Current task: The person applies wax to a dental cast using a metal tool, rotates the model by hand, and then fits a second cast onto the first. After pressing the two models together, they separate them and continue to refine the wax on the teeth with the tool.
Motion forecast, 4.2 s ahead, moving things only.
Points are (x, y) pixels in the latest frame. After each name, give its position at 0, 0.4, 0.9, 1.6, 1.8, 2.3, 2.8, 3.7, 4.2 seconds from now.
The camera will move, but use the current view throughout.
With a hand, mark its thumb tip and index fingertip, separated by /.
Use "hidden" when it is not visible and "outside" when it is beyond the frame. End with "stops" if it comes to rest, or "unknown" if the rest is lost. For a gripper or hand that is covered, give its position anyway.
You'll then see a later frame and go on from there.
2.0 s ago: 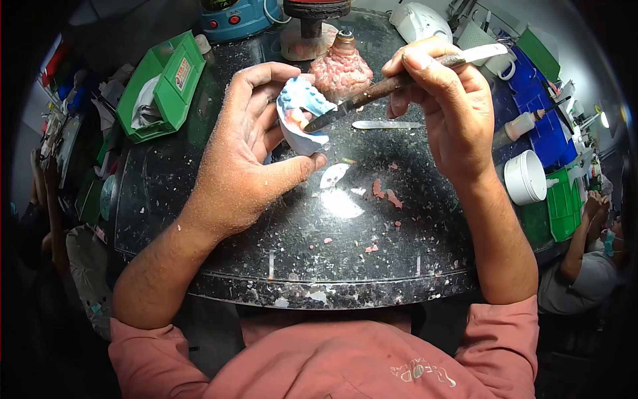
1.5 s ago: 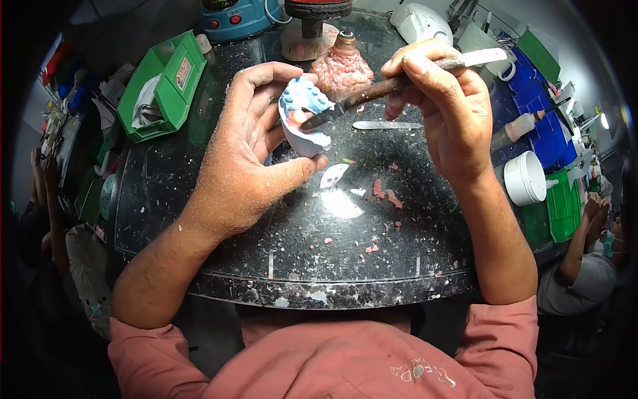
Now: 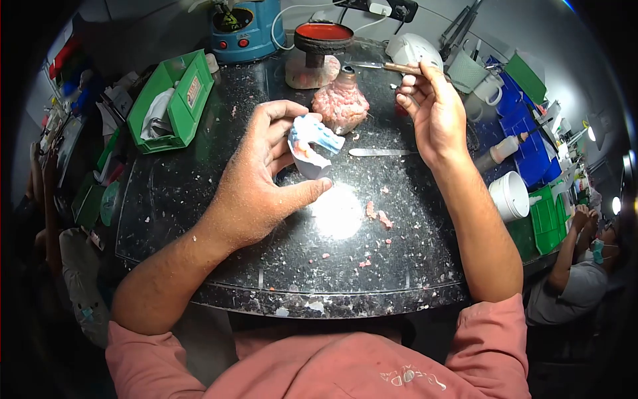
wax knife with wooden handle: (409, 70) (379, 102) (390, 102) (415, 79) (428, 31) (416, 53) (419, 61) (386, 100) (395, 111)
right hand: (431, 64)/(413, 67) (394, 83)/(376, 86) (402, 81)/(387, 87) (442, 62)/(418, 54) (433, 28)/(417, 22) (435, 46)/(414, 48) (439, 53)/(418, 54) (390, 86)/(374, 90) (385, 106)/(379, 98)

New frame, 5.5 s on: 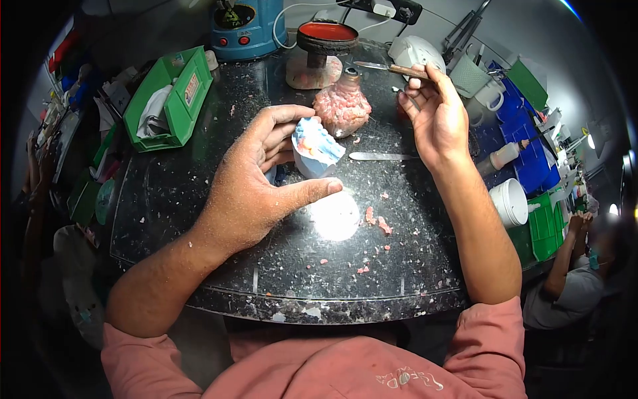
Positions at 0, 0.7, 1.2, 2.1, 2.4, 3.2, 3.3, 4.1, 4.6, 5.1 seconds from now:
blue dental cast with pink wax and teeth: (315, 145) (309, 147) (310, 147) (310, 143) (309, 143) (318, 139) (322, 144) (369, 151) (367, 158) (366, 160)
wax knife with wooden handle: (417, 73) (384, 103) (382, 104) (399, 109) (400, 114) (406, 193) (399, 198) stops
left hand: (333, 193)/(314, 113) (326, 188)/(315, 114) (328, 190)/(316, 114) (330, 188)/(310, 109) (329, 190)/(311, 108) (319, 198)/(315, 95) (322, 200)/(320, 99) (336, 206)/(343, 138) (318, 188)/(343, 151) (318, 188)/(344, 151)
right hand: (436, 69)/(415, 69) (403, 82)/(386, 85) (403, 84)/(383, 86) (412, 90)/(389, 91) (413, 93)/(394, 98) (381, 172)/(393, 161) (398, 143)/(411, 115) (385, 174)/(372, 164) (369, 185)/(364, 178) (378, 190)/(354, 205)

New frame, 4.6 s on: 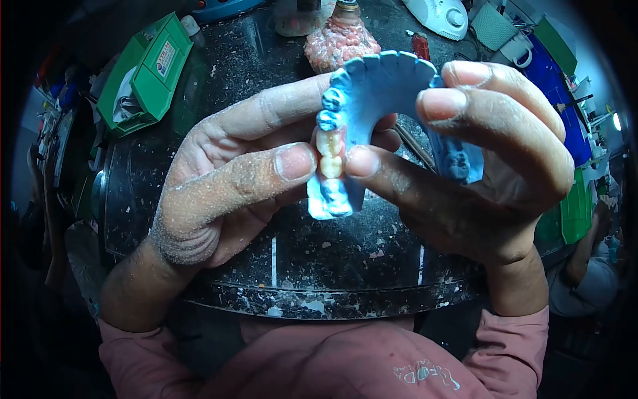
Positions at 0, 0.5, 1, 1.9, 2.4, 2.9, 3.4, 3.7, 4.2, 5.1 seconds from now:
blue dental cast with pink wax and teeth: (374, 105) (371, 108) (363, 110) (266, 130) (284, 132) (298, 130) (287, 161) (298, 175) (293, 185) (297, 186)
left hand: (285, 160)/(336, 98) (281, 161)/(338, 97) (288, 154)/(342, 94) (369, 244)/(350, 38) (288, 180)/(286, 89) (244, 266)/(283, 103) (343, 209)/(315, 103) (297, 125)/(324, 122) (313, 126)/(327, 135) (323, 134)/(329, 141)
right hand: (381, 146)/(370, 136) (394, 153)/(355, 181) (372, 146)/(345, 163) (362, 176)/(386, 123) (372, 181)/(367, 147) (361, 186)/(376, 136) (385, 131)/(365, 86) (375, 140)/(359, 100) (349, 121)/(347, 91) (368, 145)/(356, 109)

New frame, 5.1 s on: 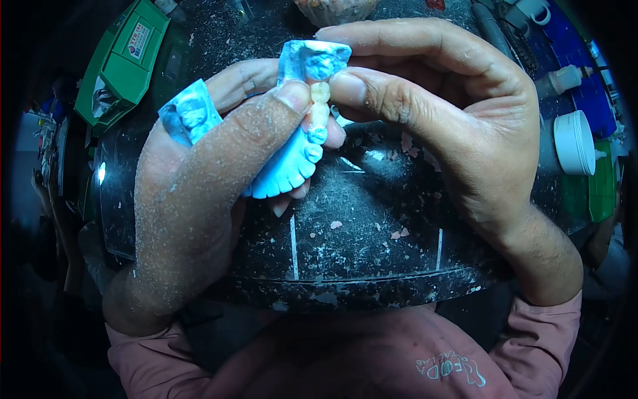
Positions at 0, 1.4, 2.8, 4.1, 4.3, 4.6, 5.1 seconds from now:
blue dental cast with pink wax and teeth: (279, 155) (277, 152) (258, 128) (309, 107) (326, 124) (326, 117) (343, 157)
left hand: (303, 69)/(323, 87) (291, 67)/(321, 86) (187, 33)/(326, 66) (191, 32)/(343, 54) (242, 70)/(366, 94) (197, 104)/(353, 75) (175, 218)/(274, 133)
right hand: (379, 87)/(355, 38) (368, 83)/(340, 32) (372, 74)/(333, 27) (387, 109)/(388, 50) (371, 132)/(332, 89) (338, 164)/(321, 43) (368, 211)/(368, 102)

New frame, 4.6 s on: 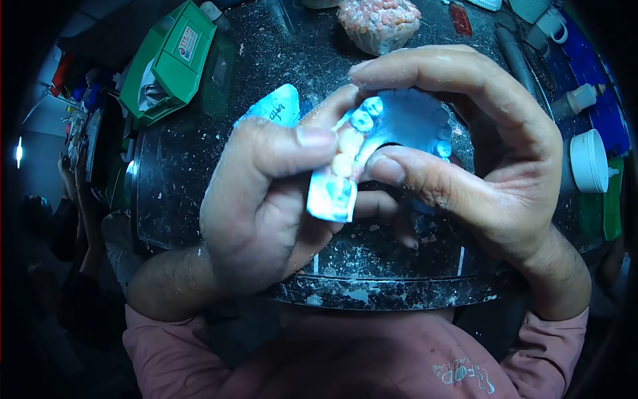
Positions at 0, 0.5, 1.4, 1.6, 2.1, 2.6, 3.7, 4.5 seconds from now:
blue dental cast with pink wax and teeth: (384, 135) (394, 166) (396, 166) (396, 169) (366, 118) (336, 92) (353, 90) (327, 71)
left hand: (290, 112)/(401, 102) (246, 204)/(333, 143) (221, 205)/(330, 128) (252, 177)/(363, 124) (287, 57)/(412, 93) (273, 64)/(376, 58) (303, 95)/(305, 27) (324, 178)/outside
right hand: (390, 171)/(384, 79) (408, 210)/(418, 128) (384, 208)/(389, 111) (404, 207)/(411, 108) (527, 192)/(523, 163) (360, 228)/(372, 160) (440, 82)/(420, 28) (357, 269)/outside

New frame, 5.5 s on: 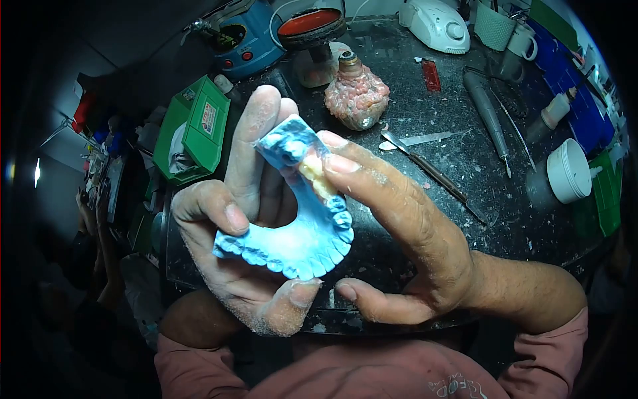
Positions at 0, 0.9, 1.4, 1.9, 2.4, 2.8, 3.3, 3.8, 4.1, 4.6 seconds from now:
blue dental cast with pink wax and teeth: (302, 221) (310, 226) (313, 219) (317, 218) (296, 213) (276, 197) (264, 192) (250, 171) (239, 172) (240, 183)
wax knife with wooden handle: (433, 173) (433, 173) (433, 173) (433, 173) (433, 173) (429, 170) (469, 116) outside (415, 28) (417, 39)
left hand: (327, 319)/(244, 220) (319, 309)/(233, 201) (325, 296)/(244, 203) (337, 289)/(256, 206) (307, 277)/(227, 159) (246, 240)/(234, 127) (184, 203)/(253, 102) (198, 140)/(245, 129) (181, 141)/(234, 129) (177, 148)/(231, 138)
right hand: (350, 289)/(332, 172) (347, 289)/(345, 153) (353, 304)/(335, 152) (354, 298)/(342, 147) (427, 137)/(423, 162) (440, 189)/(471, 181) (465, 92)/(459, 111) outside (443, 21)/(423, 26) (442, 34)/(416, 32)

